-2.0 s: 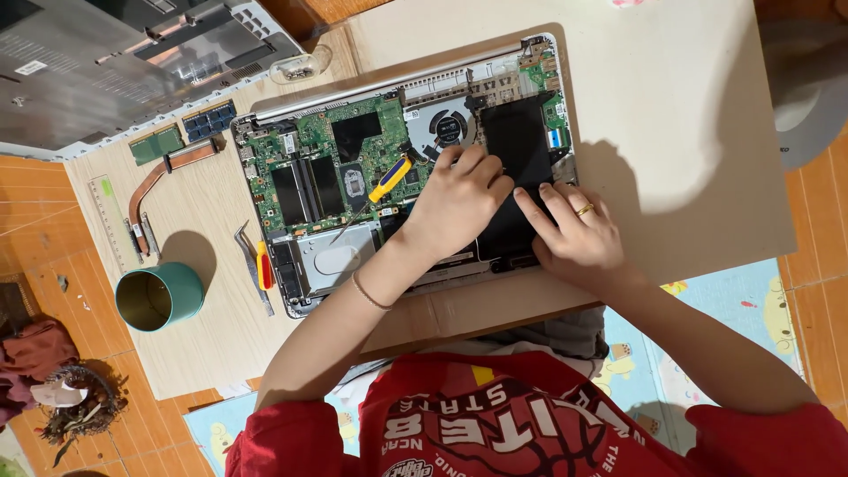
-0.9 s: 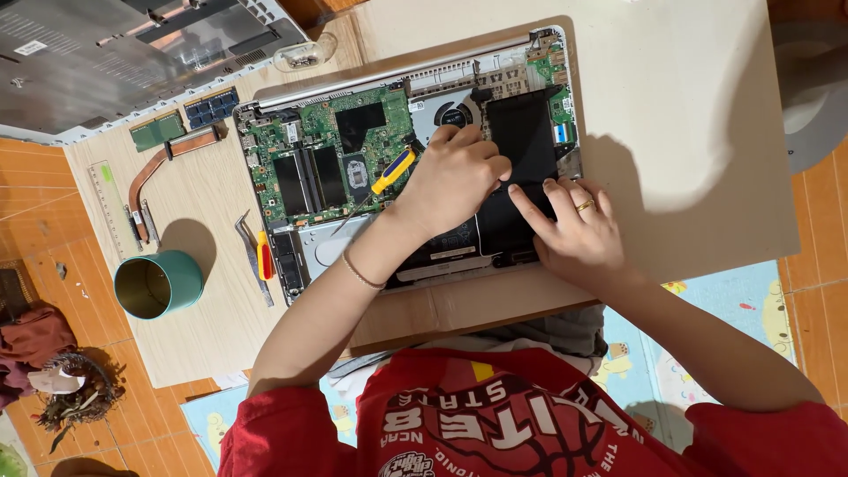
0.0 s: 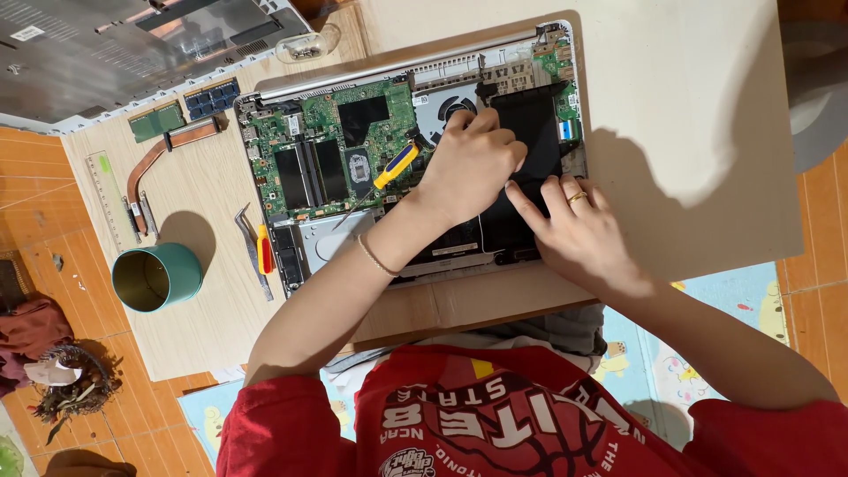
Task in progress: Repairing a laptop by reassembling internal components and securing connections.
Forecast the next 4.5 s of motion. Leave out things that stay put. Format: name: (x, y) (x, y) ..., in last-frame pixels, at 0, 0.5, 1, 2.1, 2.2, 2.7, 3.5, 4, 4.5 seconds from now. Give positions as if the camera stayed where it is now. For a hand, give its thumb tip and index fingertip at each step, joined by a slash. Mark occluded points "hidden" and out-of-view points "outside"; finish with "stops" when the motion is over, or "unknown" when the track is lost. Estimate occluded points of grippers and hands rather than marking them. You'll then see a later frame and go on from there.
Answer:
thin white antenna wire: (480, 223) (476, 189) (477, 187) (480, 211) (479, 211) (477, 204) (475, 189) (476, 188) (482, 252)
left hand: (502, 166)/(503, 167) (499, 153)/(505, 154) (493, 151)/(498, 151) (503, 170)/(494, 166) (503, 170)/(494, 172) (505, 174)/(499, 174) (490, 166)/(489, 165) (484, 159)/(476, 157) (480, 215)/(483, 183)
right hand: (545, 210)/(511, 182) (541, 221)/(507, 178) (544, 219)/(521, 181) (542, 221)/(513, 182) (541, 223)/(511, 183) (544, 223)/(506, 185) (546, 197)/(501, 183) (548, 215)/(503, 183) (526, 211)/(504, 192)

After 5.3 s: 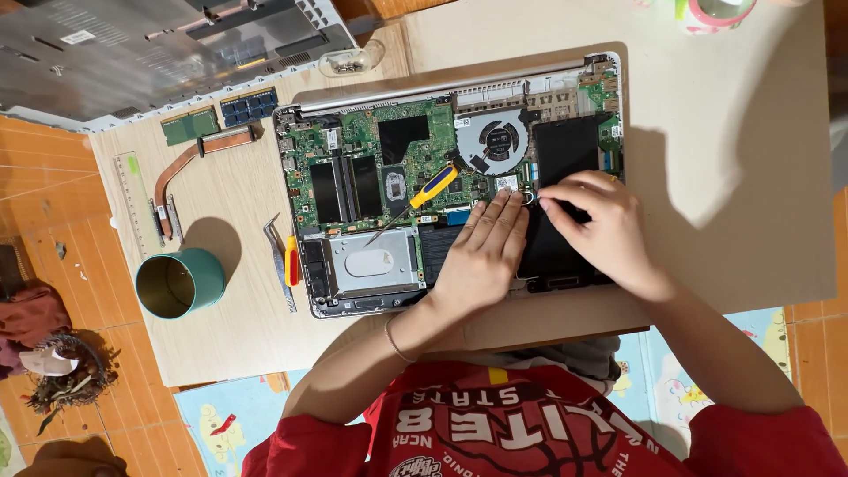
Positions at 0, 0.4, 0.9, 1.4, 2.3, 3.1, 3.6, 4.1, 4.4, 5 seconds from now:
right hand: (546, 200)/(547, 191) (530, 190)/(532, 180) (529, 181)/(533, 173) (532, 181)/(537, 173) (528, 183)/(535, 178) stops

